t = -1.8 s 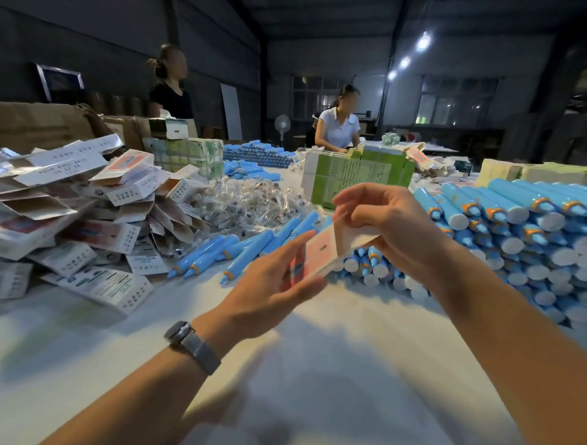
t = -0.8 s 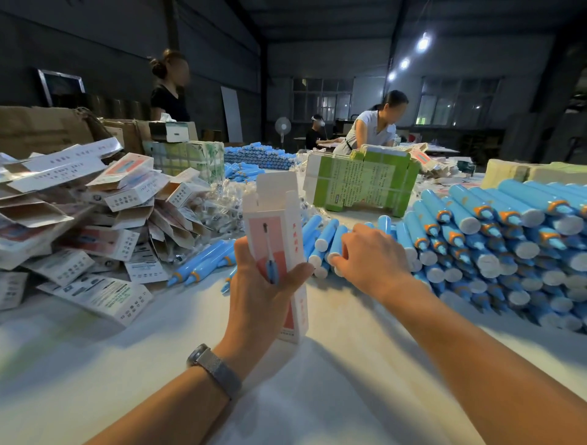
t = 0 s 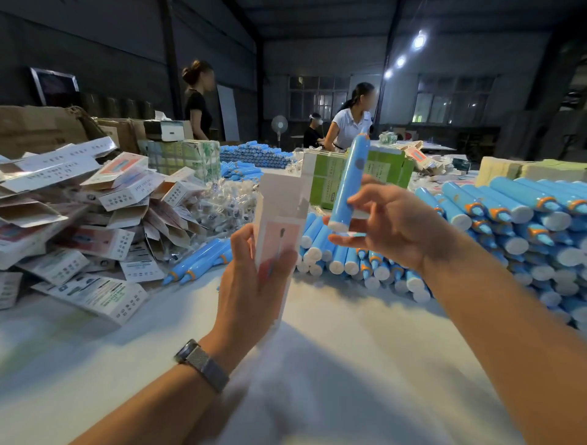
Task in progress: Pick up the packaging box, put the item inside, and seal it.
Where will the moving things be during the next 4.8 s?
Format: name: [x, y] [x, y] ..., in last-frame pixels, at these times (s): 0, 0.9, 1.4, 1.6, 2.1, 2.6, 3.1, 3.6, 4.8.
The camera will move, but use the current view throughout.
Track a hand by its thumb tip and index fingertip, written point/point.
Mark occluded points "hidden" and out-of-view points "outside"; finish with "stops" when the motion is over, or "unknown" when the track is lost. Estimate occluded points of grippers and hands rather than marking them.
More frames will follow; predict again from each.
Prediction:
pink and white toothbrush box: [277, 252] [284, 243] [277, 242] [273, 242] [237, 234] [228, 236] [283, 248] [289, 245] [297, 277]
blue electric toothbrush handle: [349, 184] [325, 186] [301, 215] hidden hidden hidden [294, 238] hidden hidden
plastic-wrapped brush head: hidden hidden hidden hidden hidden hidden [363, 167] [320, 217] hidden
left hand: [293, 252]/[268, 233] [297, 256]/[272, 238] [291, 250]/[263, 238] [284, 252]/[258, 237] [249, 240]/[223, 233] [244, 236]/[217, 230] [302, 258]/[273, 254] [308, 265]/[284, 247] [293, 252]/[298, 239]
right hand: [346, 205]/[336, 188] [309, 205]/[342, 136] [299, 218]/[304, 203] [302, 209]/[292, 212] [252, 238]/[261, 218] [247, 217]/[247, 206] [360, 153]/[400, 116] [324, 198]/[349, 176] [305, 248]/[316, 198]

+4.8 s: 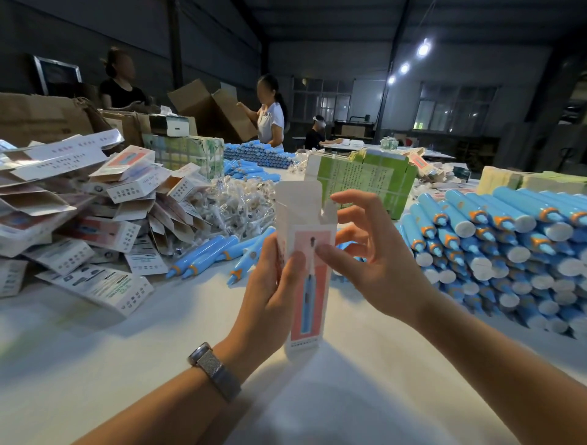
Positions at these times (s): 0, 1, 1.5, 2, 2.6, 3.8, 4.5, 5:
pink and white toothbrush box: [306, 275] [312, 282] [316, 283] [316, 284] [320, 286] stops
left hand: [303, 251]/[308, 238] [307, 250]/[304, 217] [308, 250]/[309, 222] [310, 251]/[309, 223] [314, 255]/[319, 225] [321, 258]/[317, 213] [315, 257]/[317, 230] [315, 254]/[314, 234]
right hand: [316, 247]/[329, 199] [320, 255]/[331, 211] [321, 258]/[345, 215] [324, 257]/[327, 226] [330, 236]/[335, 238] [330, 226]/[331, 226] [330, 243]/[325, 226] [331, 245]/[320, 223]

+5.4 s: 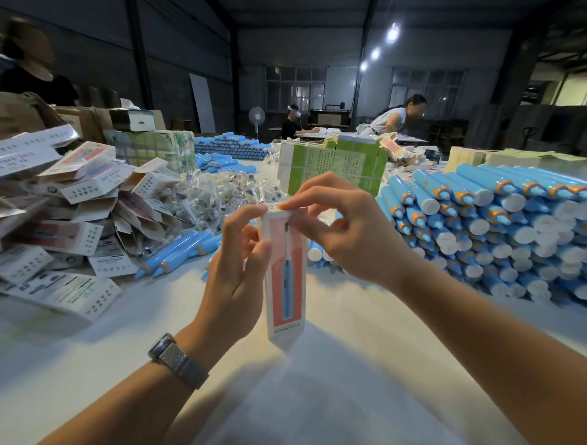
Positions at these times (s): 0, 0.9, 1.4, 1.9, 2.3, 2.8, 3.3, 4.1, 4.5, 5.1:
pink and white toothbrush box: [285, 273] hidden hidden outside hidden hidden hidden hidden hidden hidden
pink and white toothbrush box: [97, 182] [97, 182] [97, 182] [97, 182] [97, 182] [97, 182] [127, 173] [259, 229] [251, 241] [247, 241]

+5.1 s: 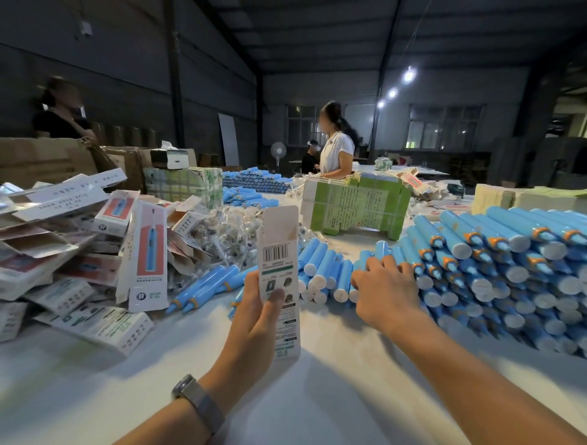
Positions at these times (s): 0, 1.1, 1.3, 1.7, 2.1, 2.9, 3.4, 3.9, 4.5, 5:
pink and white toothbrush box: [279, 284] [290, 278] [291, 279] [288, 274] [272, 261] [216, 249] [227, 248] [294, 266] [350, 285] [342, 303]
blue electric toothbrush handle: [382, 259] [335, 211] [326, 220] [302, 237] hidden hidden hidden hidden hidden hidden
plastic-wrapped brush head: hidden hidden hidden hidden hidden hidden [251, 202] [317, 191] hidden hidden
left hand: [283, 291]/[287, 272] [290, 294]/[280, 284] [289, 294]/[278, 287] [286, 293]/[279, 282] [269, 280]/[260, 277] [227, 265]/[218, 256] [235, 265]/[224, 259] [303, 284]/[294, 275] [351, 304]/[346, 289] [345, 305]/[333, 292]
right hand: [363, 292]/[356, 284] [348, 174]/[379, 151] [329, 192]/[353, 169] [324, 216]/[311, 205] [313, 238]/[297, 231] [261, 256]/[260, 249] [250, 200]/[252, 200] [325, 172]/[340, 157] [348, 254]/[352, 257] [340, 273]/[334, 258]

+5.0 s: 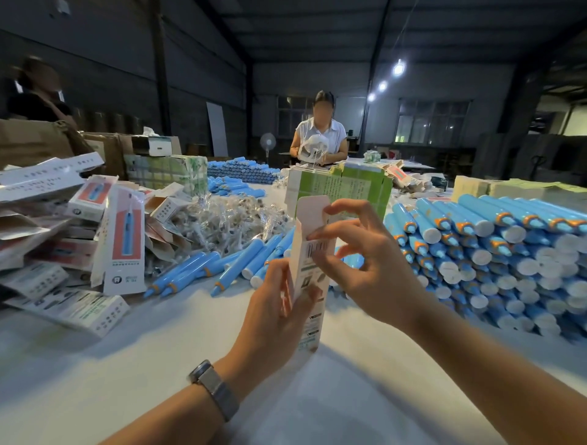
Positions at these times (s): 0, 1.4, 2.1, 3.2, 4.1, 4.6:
pink and white toothbrush box: [309, 280] [300, 301] [302, 305] [308, 316] [310, 314] [312, 312]
left hand: [316, 284]/[306, 273] [293, 269]/[292, 243] [294, 272]/[292, 243] [312, 276]/[291, 247] [312, 279]/[299, 248] [318, 285]/[305, 238]
right hand: [312, 254]/[306, 238] [305, 259]/[318, 238] [305, 264]/[327, 237] [307, 263]/[310, 249] [302, 259]/[303, 248] [311, 247]/[318, 246]

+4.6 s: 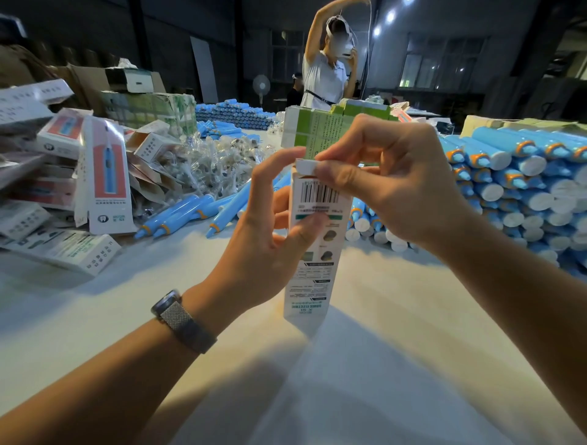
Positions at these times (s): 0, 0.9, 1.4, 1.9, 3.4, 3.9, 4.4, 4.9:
pink and white toothbrush box: [314, 240] [319, 243] [317, 243] [312, 242] hidden hidden outside hidden
pink and white toothbrush box: [106, 174] [106, 174] [106, 174] [106, 174] hidden hidden hidden [97, 141]
left hand: [321, 213]/[307, 161] [329, 212]/[320, 167] [325, 212]/[318, 160] [312, 206]/[308, 180] unknown
right hand: [313, 169]/[323, 165] [344, 183]/[336, 171] [338, 179]/[336, 178] [332, 193]/[323, 174] unknown

